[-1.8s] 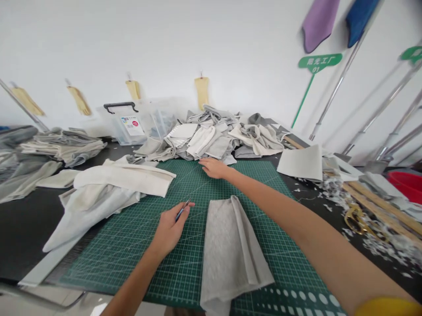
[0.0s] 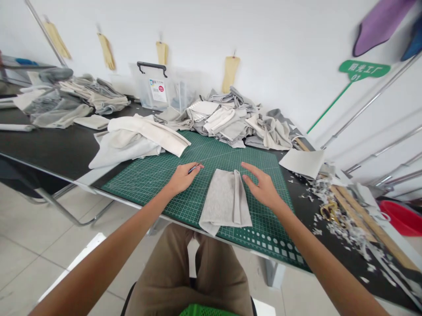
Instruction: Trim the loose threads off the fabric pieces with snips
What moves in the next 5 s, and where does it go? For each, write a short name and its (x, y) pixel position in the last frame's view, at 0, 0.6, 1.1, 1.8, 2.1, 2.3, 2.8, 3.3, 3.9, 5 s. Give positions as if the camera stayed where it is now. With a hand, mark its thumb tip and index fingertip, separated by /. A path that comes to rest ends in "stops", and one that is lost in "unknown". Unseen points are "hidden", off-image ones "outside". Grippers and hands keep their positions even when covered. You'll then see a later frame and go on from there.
blue thread snips: (194, 168) (207, 166) (233, 173) (234, 173) (233, 172) (233, 171) (232, 172) (232, 172) (233, 178) (233, 177)
left hand: (201, 166)/(204, 168) (214, 166)/(215, 166) (242, 174)/(243, 175) (239, 174)/(241, 176) (239, 174)/(241, 176) (240, 173)/(242, 175) (238, 173)/(241, 175) (238, 172)/(241, 175) (238, 180)/(243, 179) (239, 179)/(242, 179)
right hand: (246, 176)/(240, 165) (242, 185)/(242, 180) (249, 183)/(245, 182) (233, 192)/(231, 195) (242, 185)/(240, 188) (244, 185)/(242, 187) (233, 192)/(231, 196) (240, 187)/(238, 190) (247, 187)/(245, 189) (276, 181)/(275, 184)

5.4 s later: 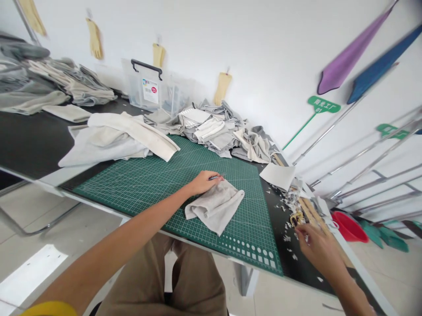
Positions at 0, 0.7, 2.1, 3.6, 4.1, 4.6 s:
right hand: (297, 231)/(294, 231) (294, 234)/(289, 227) (234, 205)/(232, 209) (298, 229)/(298, 224) (255, 221)/(248, 213) (225, 215)/(218, 214)

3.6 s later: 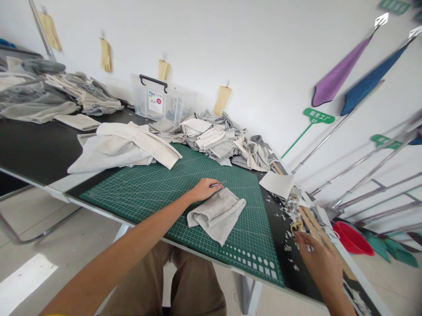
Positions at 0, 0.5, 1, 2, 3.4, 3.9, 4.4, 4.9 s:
folded light grey fabric piece: (218, 213) (218, 214) (214, 213) (219, 222) (222, 222) (225, 220) stops
right hand: (298, 239)/(298, 233) (255, 230)/(249, 221) (226, 223)/(219, 222) (241, 245)/(225, 236) (244, 237)/(235, 237) (246, 233)/(238, 234) (248, 231)/(240, 232) (247, 230)/(239, 229)

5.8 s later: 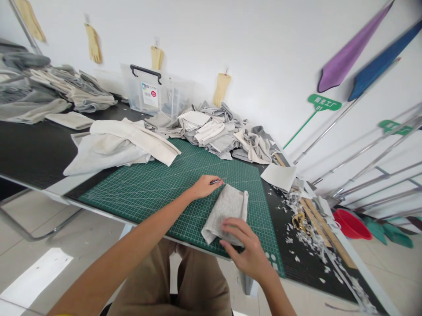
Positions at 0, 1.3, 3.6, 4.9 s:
blue thread snips: (216, 181) (217, 182) (216, 183) (215, 191)
left hand: (222, 183)/(224, 185) (223, 184)/(224, 186) (223, 185)/(225, 186) (222, 200)/(220, 190)
right hand: (228, 240)/(223, 229) (210, 225)/(205, 225) unknown

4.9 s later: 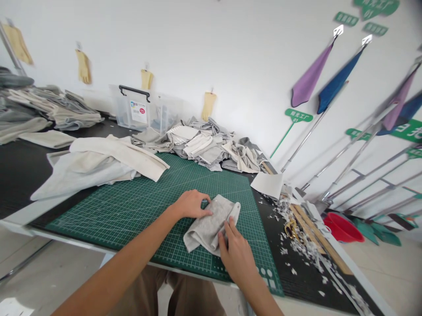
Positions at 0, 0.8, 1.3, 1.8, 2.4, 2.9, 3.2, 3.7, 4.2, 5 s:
folded light grey fabric piece: (212, 226) (197, 215) (195, 216) (198, 208) (199, 208) (201, 208) (201, 208) (201, 208) (204, 207) (206, 205)
blue thread snips: (204, 204) (189, 185) (183, 180) (182, 178) stops
left hand: (212, 214)/(210, 202) (196, 185)/(194, 188) (190, 178)/(191, 180) unknown
right hand: (221, 233)/(222, 221) (218, 219)/(211, 207) (203, 211)/(203, 196) (208, 204)/(210, 196) (210, 202)/(212, 195) (214, 200)/(213, 193) (214, 201)/(213, 194) (214, 202)/(213, 194) (218, 198)/(215, 195) (220, 195)/(217, 193)

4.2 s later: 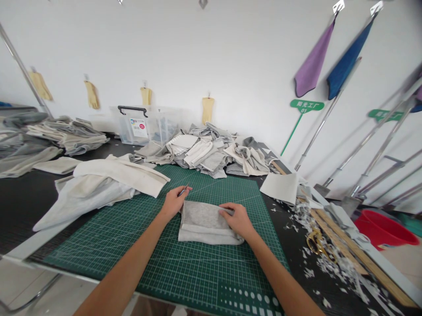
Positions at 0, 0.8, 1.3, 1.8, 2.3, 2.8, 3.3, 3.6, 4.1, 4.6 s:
right hand: (222, 210)/(219, 207) (225, 207)/(221, 205) (226, 207)/(223, 204) (223, 208)/(222, 203) (224, 208)/(223, 203) (223, 208)/(222, 204) (224, 207)/(222, 203) (225, 206)/(222, 202) (226, 204)/(223, 201) (231, 200)/(229, 196)

